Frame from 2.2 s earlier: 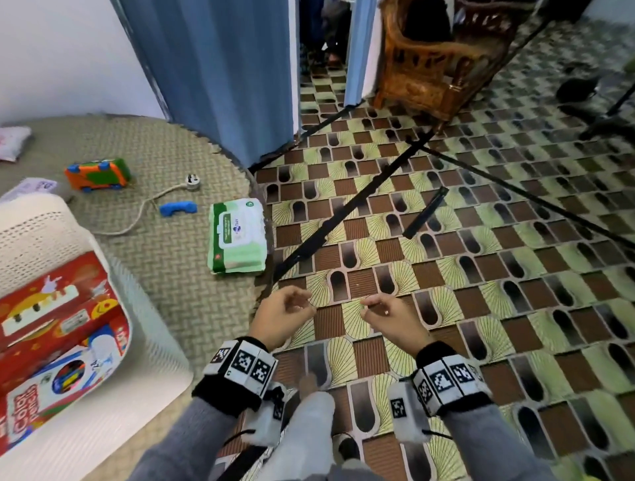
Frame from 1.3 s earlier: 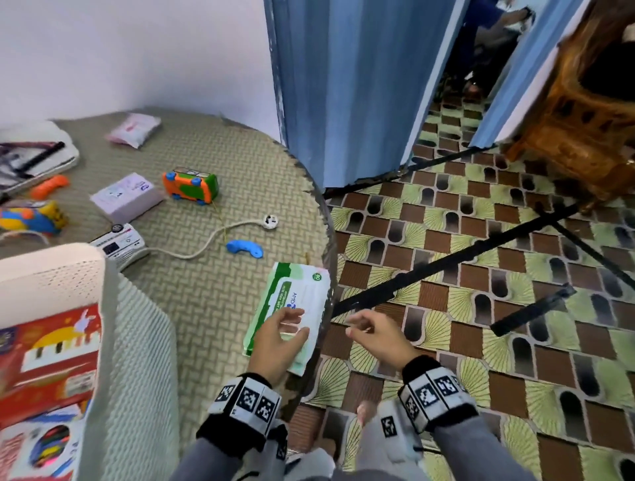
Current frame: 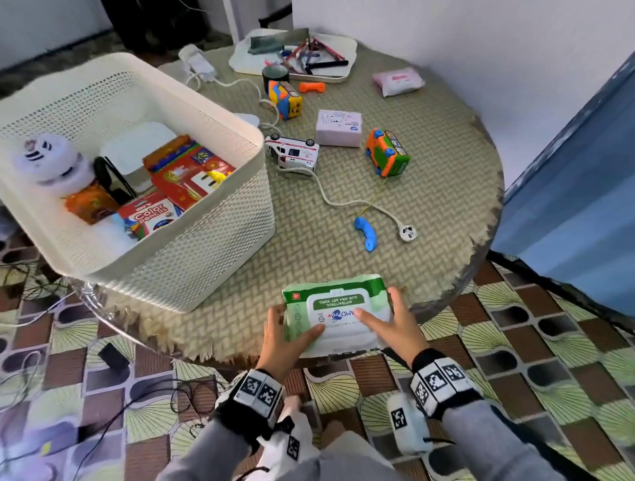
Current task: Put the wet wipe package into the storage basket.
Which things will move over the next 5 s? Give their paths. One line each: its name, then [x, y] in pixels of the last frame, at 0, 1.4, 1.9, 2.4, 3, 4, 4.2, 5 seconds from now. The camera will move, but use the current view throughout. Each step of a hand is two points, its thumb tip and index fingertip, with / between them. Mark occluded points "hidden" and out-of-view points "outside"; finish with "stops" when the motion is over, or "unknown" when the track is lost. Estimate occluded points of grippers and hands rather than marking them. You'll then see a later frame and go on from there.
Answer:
green and white wet wipe package: [337, 315] [42, 67] [20, 53] [56, 35] [53, 21] [90, 102] [95, 142] [112, 221]
left hand: [322, 328]/[292, 310] [1, 75]/outside [12, 67]/outside [32, 41]/outside [58, 64]/outside [90, 112]/[117, 87] [90, 145]/[128, 126] [120, 220]/[154, 197]
right hand: [354, 311]/[370, 292] [73, 62]/[140, 36] [20, 50]/outside [55, 1]/outside outside [139, 126]/[178, 124] [135, 177]/[172, 169] [145, 243]/[171, 220]

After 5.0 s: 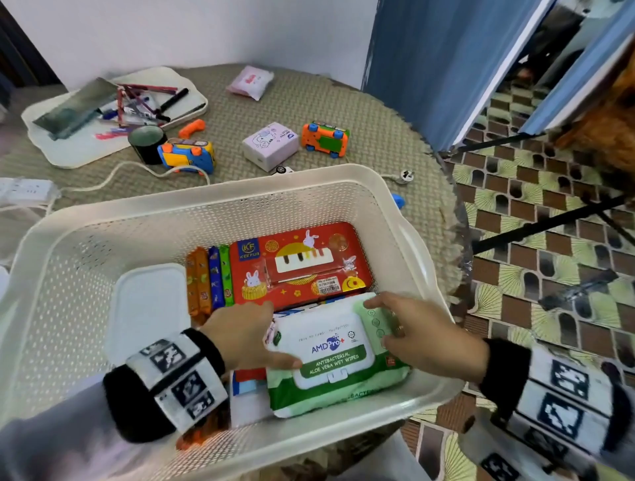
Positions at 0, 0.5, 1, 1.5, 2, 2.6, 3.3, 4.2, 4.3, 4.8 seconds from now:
green and white wet wipe package: [335, 354] [345, 356] [343, 356] [351, 373] [369, 365] hidden hidden hidden hidden hidden
left hand: [304, 361]/[275, 319] [363, 388]/[388, 349] [368, 379]/[389, 345] [377, 352]/[393, 314] [453, 226]/[462, 194] outside/[631, 220] [556, 250]/[557, 242] [496, 170]/[484, 160] [494, 165]/[483, 157] [467, 141]/[454, 137]
right hand: [382, 332]/[360, 299] [411, 267]/[412, 229] [412, 269]/[412, 229] [422, 261]/[419, 245] [494, 235]/[489, 220] outside [616, 260]/[606, 252] [524, 157]/[517, 155] [522, 152]/[514, 151] [478, 125]/[465, 126]

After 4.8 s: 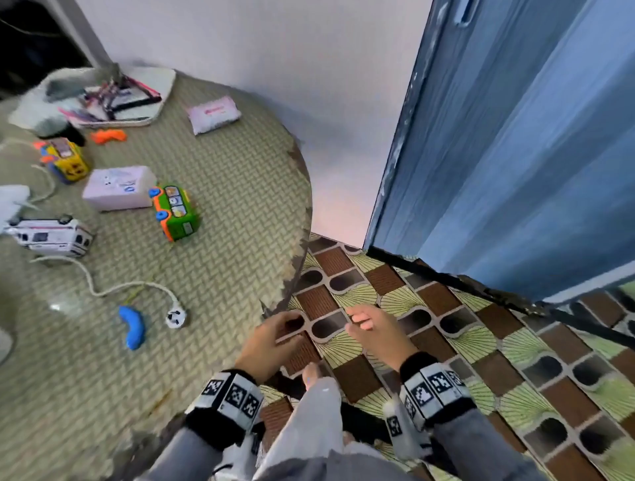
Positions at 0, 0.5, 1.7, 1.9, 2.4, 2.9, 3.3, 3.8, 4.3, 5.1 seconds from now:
small pink wet wipe package: [213, 115] [213, 115] [213, 115] [209, 119] [207, 117] [166, 117] [166, 126] [182, 125] [185, 126] [180, 191]
lilac cartoon tissue pack: [119, 187] [119, 187] [119, 187] [119, 187] [114, 185] [128, 204] [135, 192] [146, 186] [116, 170] [100, 245]
left hand: [301, 333]/[301, 312] [262, 256]/[258, 240] [186, 147]/[180, 137] [175, 150]/[169, 143] [134, 159]/[120, 158] [133, 177]/[96, 207] [138, 184]/[104, 186] [153, 175]/[115, 179] [111, 148]/[75, 156] [81, 230]/[50, 234]
right hand: [346, 321]/[344, 306] [293, 242]/[290, 235] [216, 116]/[212, 111] [211, 120]/[208, 107] [203, 120]/[196, 106] [159, 114]/[158, 100] [158, 120]/[157, 106] [173, 117]/[174, 104] [173, 114]/[176, 101] [170, 178]/[177, 157]

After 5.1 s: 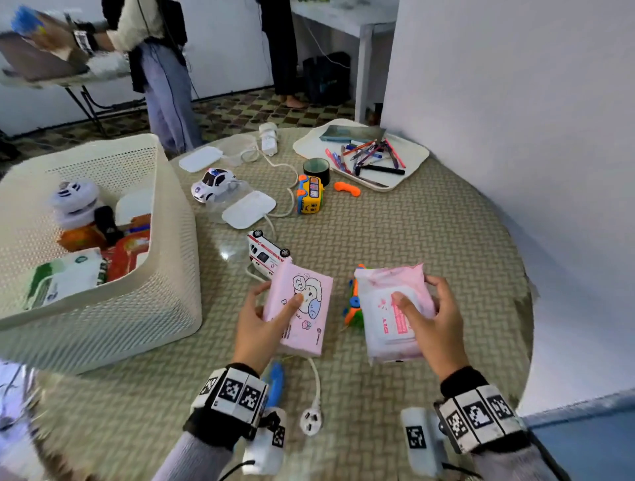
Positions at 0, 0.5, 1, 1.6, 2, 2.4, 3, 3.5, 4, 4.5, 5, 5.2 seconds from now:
small pink wet wipe package: [396, 311] [391, 408] outside outside outside outside outside [44, 175] [77, 207] [70, 239] [59, 243] [59, 240]
lilac cartoon tissue pack: [300, 308] [275, 379] outside outside outside outside outside outside [20, 159] [20, 160] [17, 160] [14, 160]
left hand: [300, 300]/[277, 285] [276, 363]/[252, 345] outside/[157, 463] outside outside outside outside outside [41, 157]/[42, 146] [39, 157]/[42, 146] [42, 162]/[41, 149] [40, 162]/[41, 150]
right hand: [397, 295]/[416, 280] [395, 383]/[422, 368] outside outside [8, 391]/[54, 370] outside/[44, 292] outside/[21, 174] [51, 157]/[77, 135] [89, 199]/[113, 182] [77, 244]/[112, 223] [72, 251]/[90, 230] [63, 253]/[79, 249]

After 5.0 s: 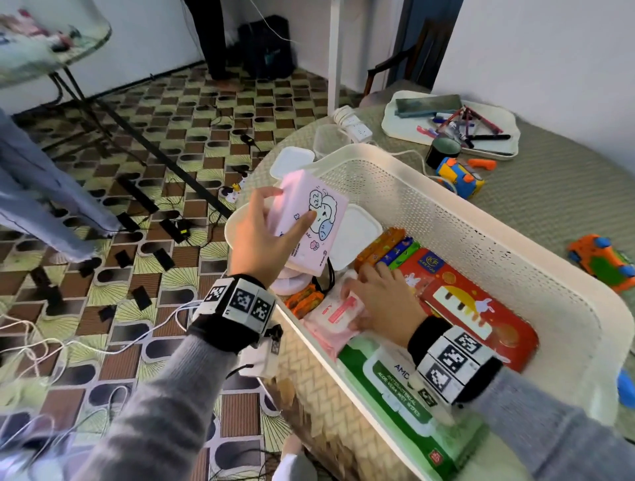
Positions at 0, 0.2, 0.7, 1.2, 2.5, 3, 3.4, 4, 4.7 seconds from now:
small pink wet wipe package: [335, 317] [334, 314] [340, 315] [343, 315] [348, 320] hidden hidden hidden hidden
lilac cartoon tissue pack: [309, 221] [308, 222] [309, 224] [307, 225] [363, 254] [335, 307] [337, 315] [340, 313] [340, 301]
left hand: [310, 214]/[283, 196] [311, 216]/[284, 197] [316, 214]/[287, 195] [313, 217]/[286, 197] [381, 249]/[390, 210] [349, 302]/[366, 276] [361, 313]/[379, 295] [370, 309]/[385, 292] [502, 272]/[506, 261]
right hand: [347, 322]/[345, 288] [344, 328]/[344, 316] [346, 354]/[334, 352] [354, 370]/[336, 359] [479, 225]/[466, 201] [481, 224]/[469, 199] [482, 224]/[471, 202] [481, 232]/[470, 202] outside/[632, 245]

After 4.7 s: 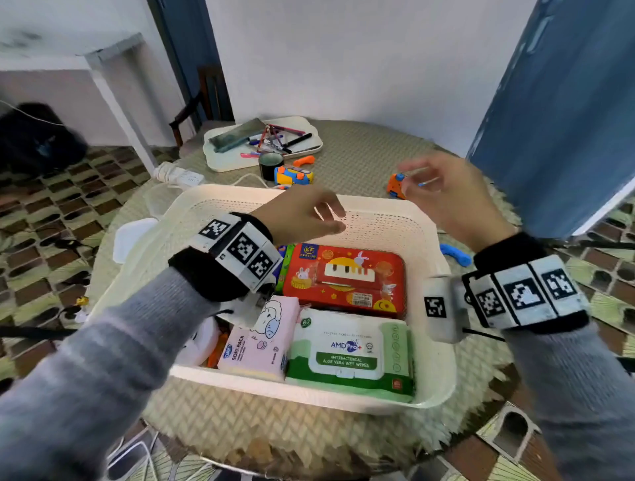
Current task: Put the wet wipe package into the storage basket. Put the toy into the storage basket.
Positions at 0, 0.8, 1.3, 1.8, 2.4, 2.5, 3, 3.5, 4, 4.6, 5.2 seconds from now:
blue toy phone handset: [456, 254] [456, 254] [456, 254] [456, 254] [456, 254] [456, 254] [456, 254] [459, 251] [452, 223] [460, 177] [438, 173]
green and orange toy bus: [398, 185] [398, 185] [398, 185] [398, 185] [398, 185] [398, 185] [398, 185] [398, 185] [398, 185] [408, 191] [419, 184]
left hand: [348, 225]/[347, 217] outside/[625, 306] [620, 405]/[617, 392] [599, 380]/[595, 369] [546, 287]/[543, 276] [536, 282]/[532, 271] [493, 268]/[483, 259] [478, 275]/[467, 267] [455, 242]/[446, 234] [441, 189]/[415, 182] [447, 174]/[427, 170]
right hand: [411, 182]/[398, 168] [634, 325]/[629, 312] outside outside [599, 295]/[590, 288] [588, 285]/[578, 279] [526, 243]/[518, 241] [469, 254]/[454, 246] [459, 224]/[452, 217] [459, 179]/[456, 170] [439, 169]/[424, 161]

